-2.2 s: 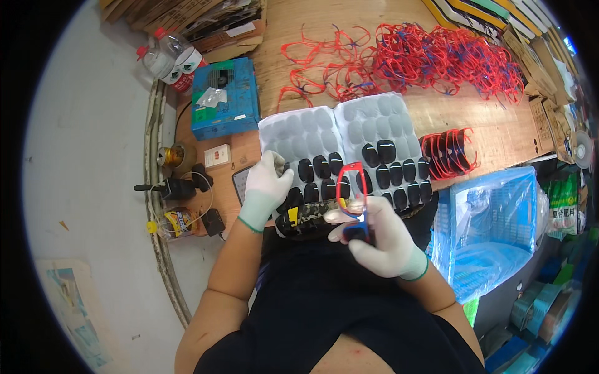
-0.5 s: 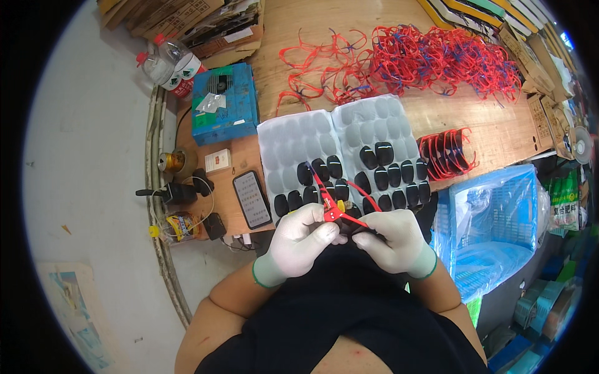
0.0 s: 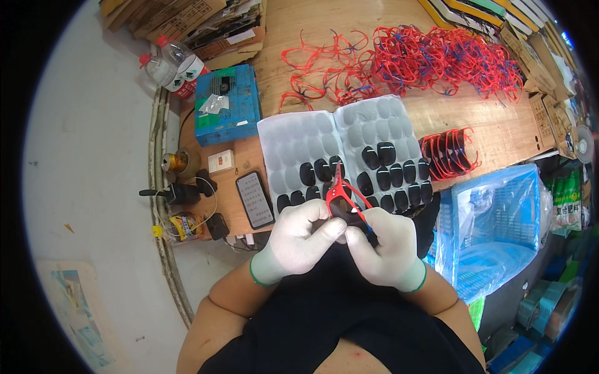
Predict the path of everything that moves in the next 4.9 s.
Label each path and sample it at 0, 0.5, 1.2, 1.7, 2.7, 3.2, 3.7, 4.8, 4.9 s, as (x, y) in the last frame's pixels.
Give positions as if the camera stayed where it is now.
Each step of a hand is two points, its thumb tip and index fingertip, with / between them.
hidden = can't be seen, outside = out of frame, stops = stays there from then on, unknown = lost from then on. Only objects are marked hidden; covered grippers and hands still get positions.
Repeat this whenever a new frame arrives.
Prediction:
red and blue sunglasses frame: (352, 204) (360, 209) (463, 146) stops
red and blue sunglasses frame: (294, 103) (294, 103) (298, 111) (284, 94) (327, 196) (345, 215) (346, 213) (346, 194) (360, 197)
dark sunglass lens: (386, 153) (386, 153) (386, 153) (386, 153) (368, 206) (351, 225) (353, 222) (354, 218) (361, 227)
left hand: (338, 223)/(343, 223) (342, 208)/(349, 206) (301, 106)/(290, 111) (264, 104)/(272, 100) (327, 223)/(326, 198) (339, 242)/(343, 238) (338, 235)/(337, 237) (311, 175)/(298, 163) (311, 179)/(296, 165)
right hand: (349, 230)/(357, 229) (351, 231)/(354, 227) (466, 141)/(464, 145) (464, 144)/(461, 147) (369, 211)/(370, 193) (363, 218)/(348, 222) (362, 219)/(354, 230) (363, 240)/(353, 213) (363, 240)/(354, 193)

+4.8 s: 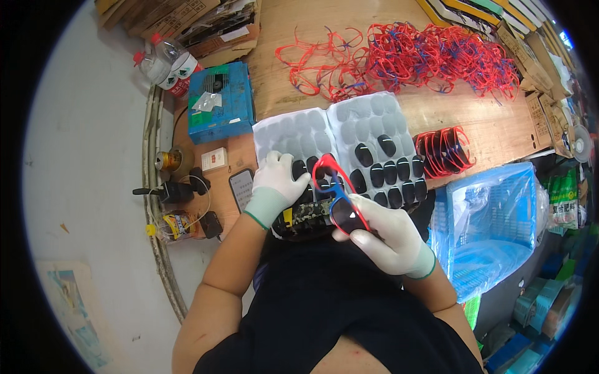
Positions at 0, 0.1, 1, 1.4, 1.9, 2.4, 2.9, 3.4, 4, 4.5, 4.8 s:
red and blue sunglasses frame: (338, 192) (352, 194) (347, 199) (348, 194) (348, 200) (348, 194) (346, 194) (342, 201) (458, 147) (463, 144) (463, 144)
red and blue sunglasses frame: hidden hidden hidden hidden hidden hidden hidden (309, 78) (309, 78) (296, 88) (276, 74)
dark sunglass lens: (299, 169) (299, 169) (335, 204) (344, 204) (342, 205) (345, 203) (338, 199) (338, 211) hidden hidden hidden
left hand: (304, 173)/(291, 160) (305, 176)/(290, 163) (320, 198)/(329, 192) (329, 195)/(336, 196) (331, 191)/(336, 195) (336, 208)/(341, 205) (333, 213)/(335, 217) (334, 221)/(346, 205) (317, 156)/(316, 159) (290, 87)/(283, 94) (274, 77)/(269, 74)
right hand: (356, 238)/(345, 211) (356, 239)/(346, 190) (346, 230)/(341, 223) (357, 218)/(347, 218) (352, 218)/(354, 218) (353, 219)/(353, 214) (346, 219)/(350, 217) (347, 229)/(349, 220) (466, 138)/(464, 142) (455, 137)/(456, 136) (387, 153)/(393, 145)

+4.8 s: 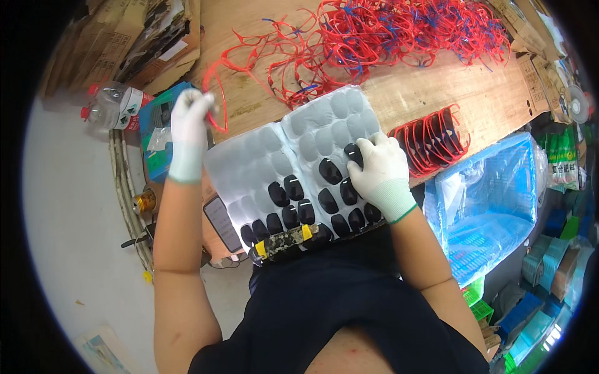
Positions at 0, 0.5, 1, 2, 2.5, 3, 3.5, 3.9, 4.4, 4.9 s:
red and blue sunglasses frame: (214, 98) (244, 252) (241, 265) (298, 254) (306, 254) (302, 255) (304, 273) (343, 312) (343, 245) (322, 236)
dark sunglass lens: (354, 154) (437, 169) (430, 177) (310, 260) (311, 263) (308, 263) (311, 281) (326, 282) (345, 281) hidden
dark sunglass lens: (278, 194) (278, 194) (278, 194) (278, 194) (278, 194) (278, 194) (278, 194) (278, 194) (281, 187) (310, 249)
left hand: (213, 101)/(209, 98) (238, 269)/(233, 248) (250, 278)/(255, 260) (303, 275)/(307, 269) (301, 280)/(305, 277) (301, 275)/(305, 258) (305, 293)/(311, 277) (322, 328)/(331, 309) (289, 195)/(269, 182) (303, 252)/(292, 233)
right hand: (359, 160)/(365, 150) (433, 163)/(430, 162) (418, 177)/(419, 170) (327, 258)/(306, 253) (323, 254)/(322, 266) (319, 272)/(312, 267) (315, 288)/(322, 288) (358, 320)/(358, 312) (348, 285)/(337, 239) (326, 267)/(320, 249)

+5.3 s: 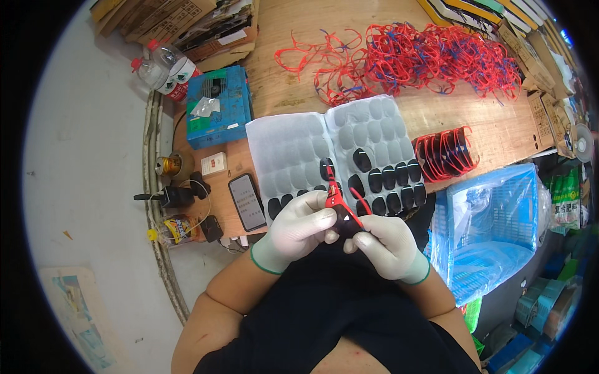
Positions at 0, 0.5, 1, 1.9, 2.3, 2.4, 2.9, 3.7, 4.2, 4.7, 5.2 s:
red and blue sunglasses frame: (346, 209) (349, 212) (350, 214) (334, 188) (366, 176) (369, 173) (388, 172) (483, 136) (466, 147) stops
red and blue sunglasses frame: hidden hidden hidden hidden hidden hidden hidden hidden (314, 99) (294, 83) (328, 189)
dark sunglass lens: (345, 222) (346, 222) (350, 225) (327, 197) (361, 179) (366, 179) (393, 167) hidden hidden hidden hidden
left hand: (333, 210)/(347, 212) (339, 209)/(343, 209) (341, 226)/(347, 220) (321, 211)/(328, 214) (354, 189)/(356, 195) (359, 190)/(363, 193) (394, 171)/(396, 164) (313, 84)/(307, 88) (312, 94)/(304, 98) (296, 78)/(297, 72) (323, 215)/(328, 209)
right hand: (357, 237)/(348, 238) (360, 234)/(354, 227) (362, 237)/(357, 229) (340, 218)/(343, 212) (367, 198)/(378, 200) (370, 199)/(378, 198) (403, 185)/(405, 188) (479, 136)/(478, 143) (471, 140)/(471, 144) (365, 166)/(373, 154) (359, 165)/(370, 157)

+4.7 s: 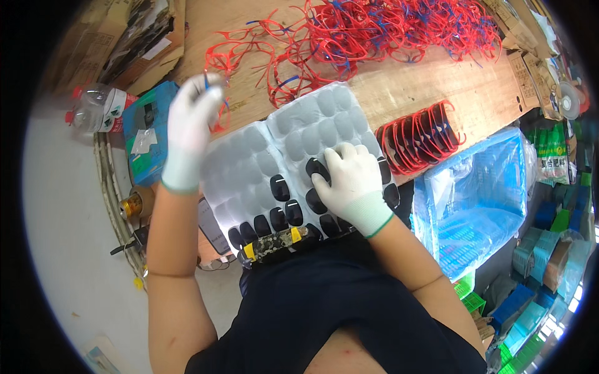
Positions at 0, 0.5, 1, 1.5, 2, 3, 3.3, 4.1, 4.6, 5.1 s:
red and blue sunglasses frame: (217, 98) (277, 230) (287, 248) (288, 275) (298, 273) (317, 254) (309, 272) (319, 240) (308, 243) (313, 251)
dark sunglass lens: (317, 171) (314, 168) (308, 277) (289, 295) (298, 292) (317, 272) (324, 292) hidden hidden hidden
dark sunglass lens: (280, 188) (280, 188) (280, 188) (280, 188) (280, 188) (280, 188) (279, 190) (305, 245) (304, 259) (311, 263)
left hand: (217, 93)/(220, 82) (279, 256)/(282, 252) (283, 270)/(289, 260) (288, 296)/(293, 291) (289, 296)/(292, 289) (310, 280)/(313, 268) (282, 185)/(267, 180) (300, 249)/(296, 242) (287, 251)/(303, 253) (295, 251)/(302, 247)
right hand: (323, 175)/(331, 159) (317, 172)/(328, 160) (310, 273)/(314, 251) (305, 282)/(290, 280) (312, 280)/(303, 282) (324, 273)/(330, 253) (337, 288)/(340, 284) (317, 273)/(310, 252) (326, 270)/(311, 266) (317, 273)/(314, 266)

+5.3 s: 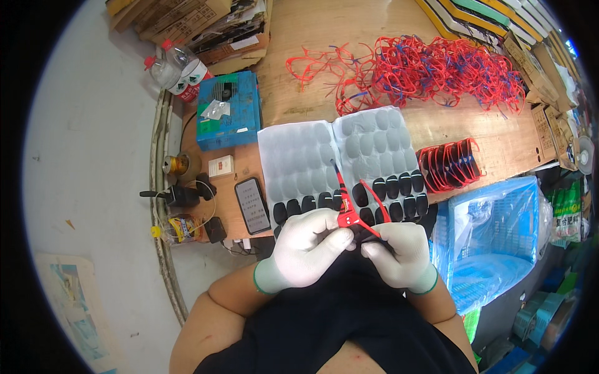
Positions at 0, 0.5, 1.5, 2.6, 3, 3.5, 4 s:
red and blue sunglasses frame: (361, 223) (345, 215) (350, 222) (349, 206) (360, 205) (415, 203) (478, 154)
red and blue sunglasses frame: (305, 68) (305, 68) (305, 68) (305, 68) (305, 68) (305, 68) (310, 83)
dark sunglass lens: (361, 234) (344, 227) (350, 234) (350, 204) (362, 203) hidden hidden
left hand: (345, 233)/(349, 235) (336, 215)/(340, 214) (341, 236)/(344, 235) (342, 216)/(351, 212) (351, 215)/(357, 213) (384, 191)/(377, 185) (320, 87)/(313, 69)
right hand: (365, 248)/(364, 239) (349, 242)/(347, 236) (359, 244)/(355, 244) (364, 220)/(347, 223) (375, 215)/(357, 224) (419, 225)/(416, 219) (473, 169)/(471, 167)

